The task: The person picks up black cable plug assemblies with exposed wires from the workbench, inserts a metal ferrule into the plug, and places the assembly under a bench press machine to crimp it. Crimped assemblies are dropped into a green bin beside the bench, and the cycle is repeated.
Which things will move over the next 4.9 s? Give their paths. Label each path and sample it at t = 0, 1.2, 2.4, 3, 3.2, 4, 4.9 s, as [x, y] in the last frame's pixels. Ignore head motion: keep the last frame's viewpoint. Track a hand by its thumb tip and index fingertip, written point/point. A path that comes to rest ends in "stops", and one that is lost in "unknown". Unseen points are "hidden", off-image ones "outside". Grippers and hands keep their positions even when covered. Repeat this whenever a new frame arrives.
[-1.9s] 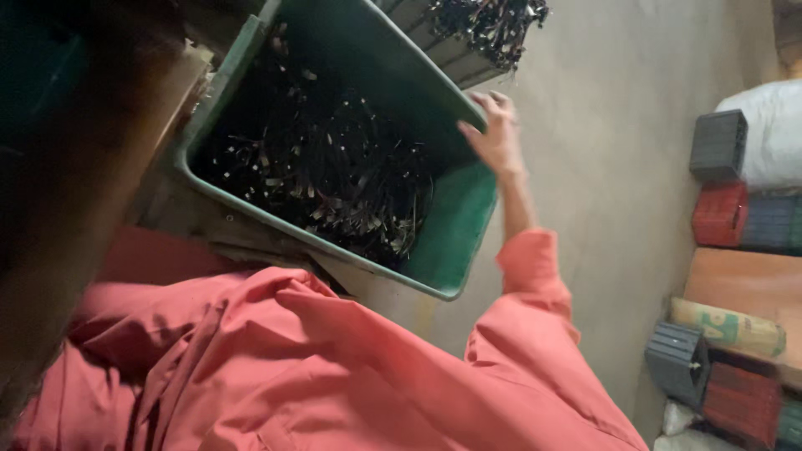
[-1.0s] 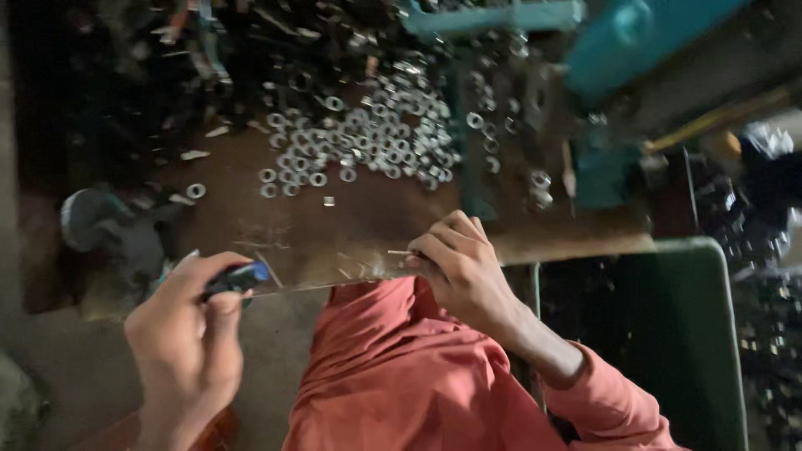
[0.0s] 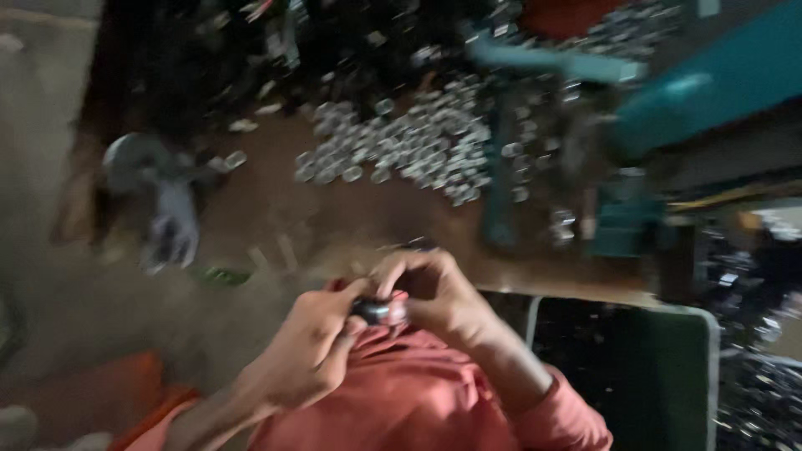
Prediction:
black cable plug assembly: [373, 309] [548, 114] [333, 322] [377, 340] [367, 341] [369, 316] [421, 326]
metal ferrule: [396, 311] [566, 116] [347, 316] [392, 338] [381, 339] [383, 311] [428, 330]
black-headed keys on a ring: hidden hidden hidden [425, 303] [424, 302] [415, 314] [447, 323]
left hand: [359, 317]/[375, 304] [537, 143]/[537, 121] [338, 335]/[342, 309] [379, 351]/[384, 326] [373, 356]/[376, 327] [377, 328]/[380, 302] [409, 357]/[422, 321]

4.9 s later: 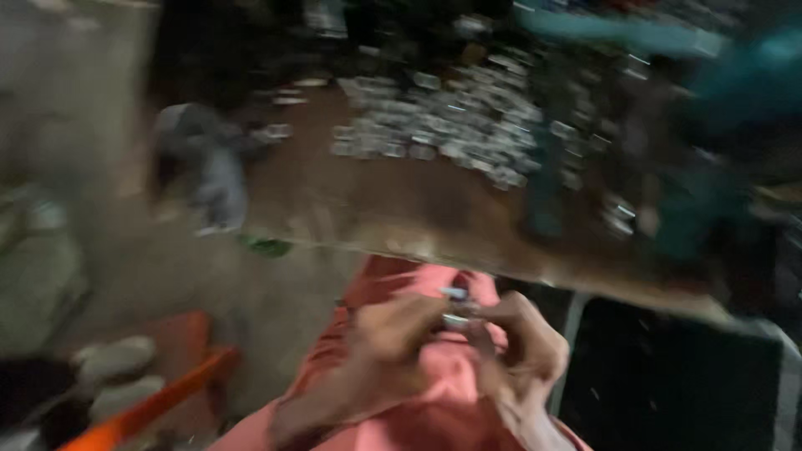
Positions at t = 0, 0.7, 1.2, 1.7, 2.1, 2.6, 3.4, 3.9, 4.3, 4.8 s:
black cable plug assembly: [449, 313] [541, 305] outside hidden hidden hidden hidden hidden hidden hidden
black cable plug assembly: hidden hidden hidden hidden [221, 16] [265, 155] [429, 326] [440, 334] [451, 351] [444, 332]
metal ferrule: [456, 318] outside outside hidden hidden hidden hidden hidden hidden hidden
black-headed keys on a ring: [476, 313] outside outside hidden hidden hidden hidden hidden hidden hidden
black-headed keys on a ring: hidden hidden hidden hidden hidden hidden hidden [512, 327] [495, 327] hidden
left hand: [434, 344]/[450, 308] [506, 374]/[528, 316] unknown
right hand: [480, 318]/[477, 309] [527, 335]/[516, 330] outside [598, 369]/[620, 363] [566, 325]/[577, 313] [586, 297]/[587, 287] [473, 324]/[438, 327] [483, 342]/[474, 325] [484, 359]/[461, 347] [504, 347]/[487, 326]

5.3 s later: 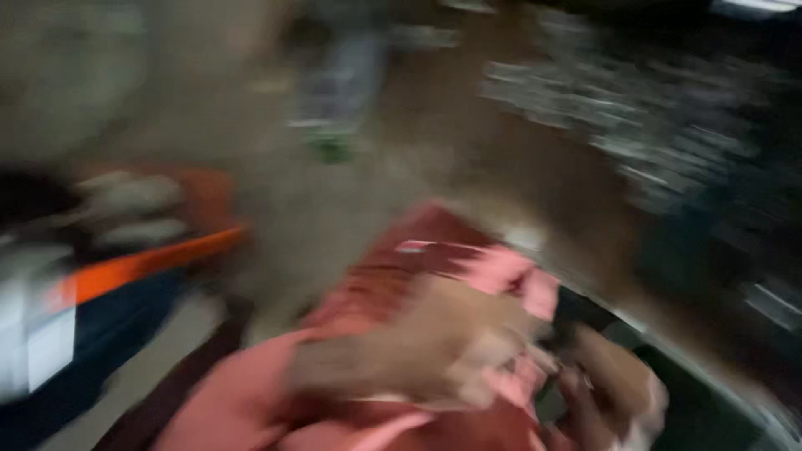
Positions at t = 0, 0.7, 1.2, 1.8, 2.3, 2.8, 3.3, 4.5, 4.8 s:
black cable plug assembly: [539, 351] [463, 270] [468, 288] [753, 222] outside outside [498, 297] [554, 317] [549, 319]
metal ferrule: hidden hidden [495, 303] [770, 240] outside [676, 252] [512, 306] [572, 320] [566, 322]
black-headed keys on a ring: hidden hidden [567, 238] [567, 238] [567, 238] [567, 238] [596, 273] [580, 330] [576, 327]
left hand: [527, 359]/[527, 322] [458, 283]/[472, 276] [446, 290]/[454, 293] [734, 233]/[715, 223] [775, 224]/[799, 200] outside [493, 307]/[497, 291] [528, 319]/[574, 302] [529, 324]/[572, 298]
right hand: [601, 335]/[593, 322] [565, 151]/[584, 138] [502, 310]/[497, 282] outside outside unknown

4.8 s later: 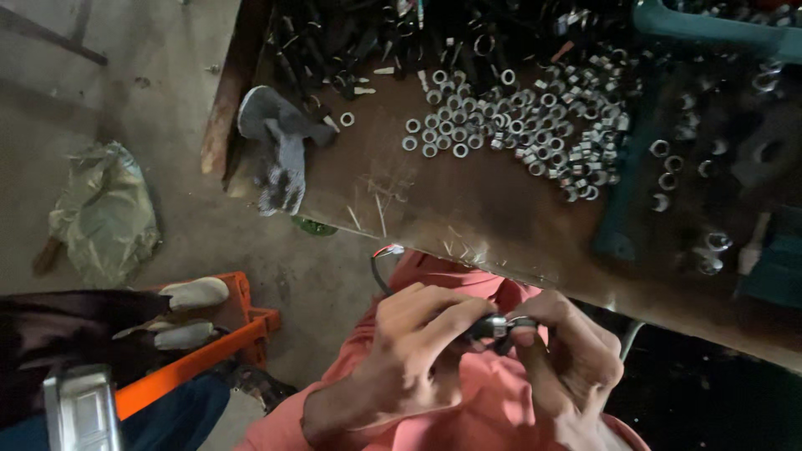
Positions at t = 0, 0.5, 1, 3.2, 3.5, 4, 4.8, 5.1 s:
black cable plug assembly: [484, 328] [480, 298] [501, 291] hidden hidden hidden hidden hidden
metal ferrule: [499, 327] [499, 294] [516, 285] hidden hidden hidden hidden hidden
black-headed keys on a ring: [521, 330] [535, 291] [564, 292] hidden hidden hidden hidden hidden
left hand: [470, 338]/[487, 304] [466, 326]/[473, 278] [471, 308]/[464, 262] [510, 195]/[527, 121] [484, 95]/[497, 46] [522, 41]/[531, 10] outside outside
right hand: [525, 315]/[519, 320] [527, 320]/[539, 266] [554, 280]/[555, 280] [668, 392]/[693, 380] [650, 360]/[655, 353] [604, 340]/[610, 332] [535, 254]/[544, 246] [537, 241]/[548, 226]

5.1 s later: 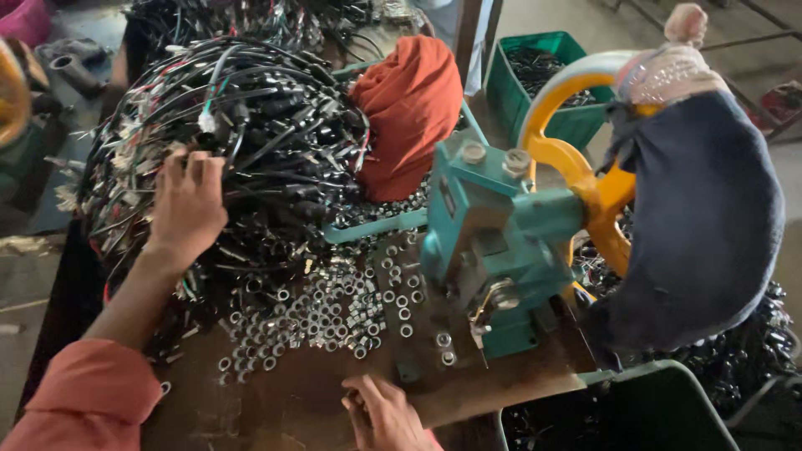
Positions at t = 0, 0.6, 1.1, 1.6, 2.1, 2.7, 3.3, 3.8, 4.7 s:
black cable plug assembly: hidden hidden hidden [177, 375] [221, 407] outside outside [362, 420] [360, 322]
metal ferrule: hidden hidden hidden hidden hidden hidden [274, 426] [378, 416] outside
black-headed keys on a ring: hidden hidden hidden hidden [248, 403] [307, 438] [310, 419] [313, 404] [332, 399]
left hand: [216, 177]/[227, 148] [99, 267]/[79, 271] [115, 325]/[39, 324] [177, 369]/[141, 362] [214, 436]/[217, 402] outside outside [349, 442]/[353, 410] [375, 338]/[366, 325]
right hand: [348, 401]/[350, 385] [345, 399]/[347, 387] [345, 390]/[348, 380] [346, 391]/[350, 382] [291, 429]/[284, 411] [312, 437]/[310, 428] [289, 433]/[276, 411] outside/[484, 435] unknown

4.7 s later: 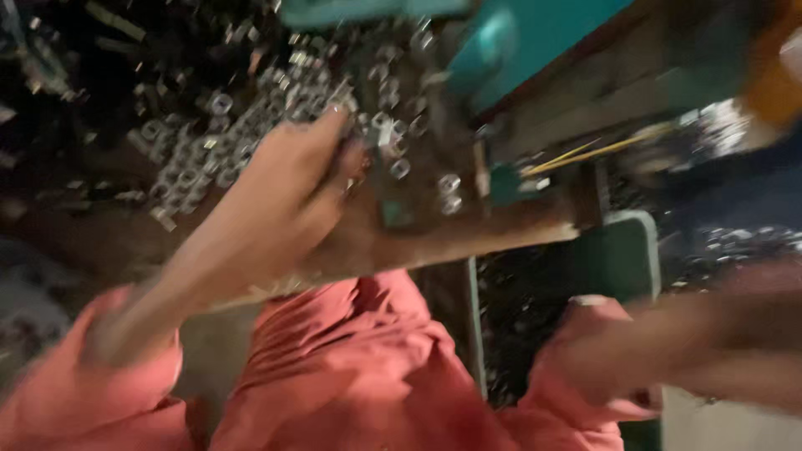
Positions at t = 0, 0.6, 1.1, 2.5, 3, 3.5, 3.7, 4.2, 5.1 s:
black cable plug assembly: [348, 138] [258, 345] [256, 344] [596, 440] [608, 447] hidden hidden hidden hidden
black cable plug assembly: [91, 180] [91, 180] [91, 180] hidden hidden [278, 393] [310, 375] [170, 347] [323, 295]
metal ferrule: [311, 297] [277, 332] [274, 328] hidden hidden hidden hidden hidden hidden
black-headed keys on a ring: [301, 226] [313, 222] [295, 278] hidden hidden hidden hidden hidden hidden
black-headed keys on a ring: hidden hidden hidden hidden hidden hidden [344, 374] [335, 246] [328, 228]
left hand: [370, 162]/[356, 143] [260, 357]/[267, 329] [261, 355]/[249, 328] unknown

